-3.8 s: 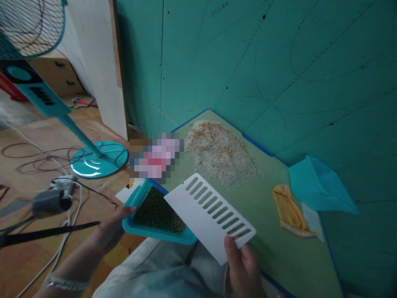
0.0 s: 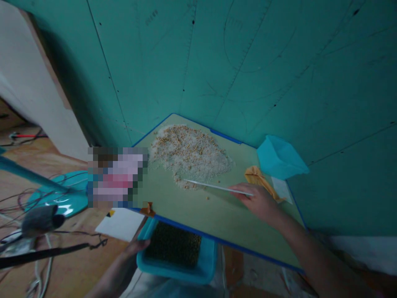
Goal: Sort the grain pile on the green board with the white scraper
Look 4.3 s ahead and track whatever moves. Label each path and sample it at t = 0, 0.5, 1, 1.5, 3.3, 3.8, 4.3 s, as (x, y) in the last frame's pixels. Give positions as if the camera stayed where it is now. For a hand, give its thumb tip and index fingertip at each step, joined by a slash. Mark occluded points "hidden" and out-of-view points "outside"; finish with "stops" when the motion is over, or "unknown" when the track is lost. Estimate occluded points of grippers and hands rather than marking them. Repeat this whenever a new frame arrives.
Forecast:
white slotted scraper: (218, 188) (239, 181) (238, 188) (245, 194) (221, 194) (220, 193) (216, 197)
left hand: (148, 237)/(155, 226) (152, 237)/(158, 217) (152, 237)/(159, 224) (154, 237)/(161, 222) unknown
right hand: (234, 192)/(227, 191) (251, 188)/(246, 189) (250, 193)/(242, 191) (258, 203)/(251, 202) (233, 204)/(229, 206) (232, 204)/(227, 206) (229, 207)/(224, 212)

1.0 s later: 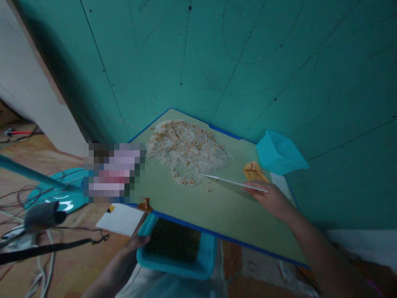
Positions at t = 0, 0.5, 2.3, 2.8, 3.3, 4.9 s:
white slotted scraper: (236, 184) (243, 190) (219, 190) (218, 188) (214, 192) (208, 203)
blue tub of green beans: (176, 246) (180, 246) hidden hidden (170, 241) (172, 243)
right hand: (248, 189)/(240, 187) (256, 198)/(249, 197) (231, 199)/(226, 202) (229, 199)/(225, 202) (227, 203)/(222, 208) (222, 213)/(218, 220)

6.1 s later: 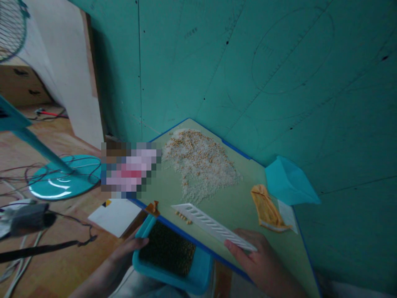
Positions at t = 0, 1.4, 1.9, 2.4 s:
white slotted scraper: (213, 227) (222, 240) (225, 249) (223, 236)
right hand: (231, 241)/(224, 249) (238, 253)/(231, 259) (238, 260)/(232, 265) (239, 252)/(233, 258)

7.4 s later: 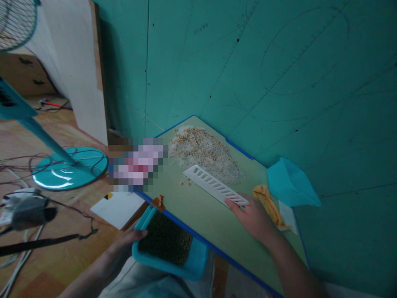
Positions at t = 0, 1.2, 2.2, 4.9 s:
white slotted scraper: (215, 187) (207, 198) (215, 234) (212, 202)
right hand: (228, 200)/(223, 202) (223, 211)/(217, 213) (230, 245)/(221, 242) (226, 217)/(221, 218)

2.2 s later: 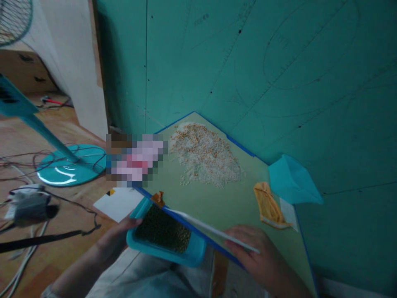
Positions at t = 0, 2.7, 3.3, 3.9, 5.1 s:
white slotted scraper: (214, 231) (212, 199) (211, 206) (209, 222) (232, 169)
right hand: (230, 242)/(220, 238) (226, 214)/(221, 215) (225, 220)/(221, 224) (224, 236)/(218, 238) (240, 184)/(235, 183)

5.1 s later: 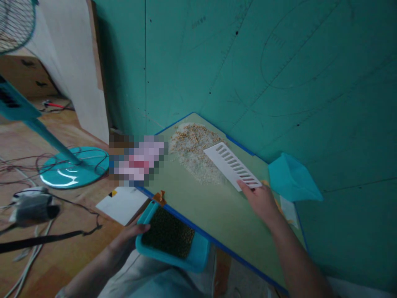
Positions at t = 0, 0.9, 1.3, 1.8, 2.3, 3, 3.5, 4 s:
white slotted scraper: (232, 167) (226, 169) (231, 171) (267, 177) (260, 161) (246, 156) (246, 159) (235, 154)
right hand: (240, 182)/(235, 182) (235, 182)/(231, 180) (240, 185)/(236, 186) (266, 190)/(264, 192) (260, 170)/(260, 172) (249, 162)/(246, 162) (243, 165)/(245, 168) (237, 164)/(238, 168)

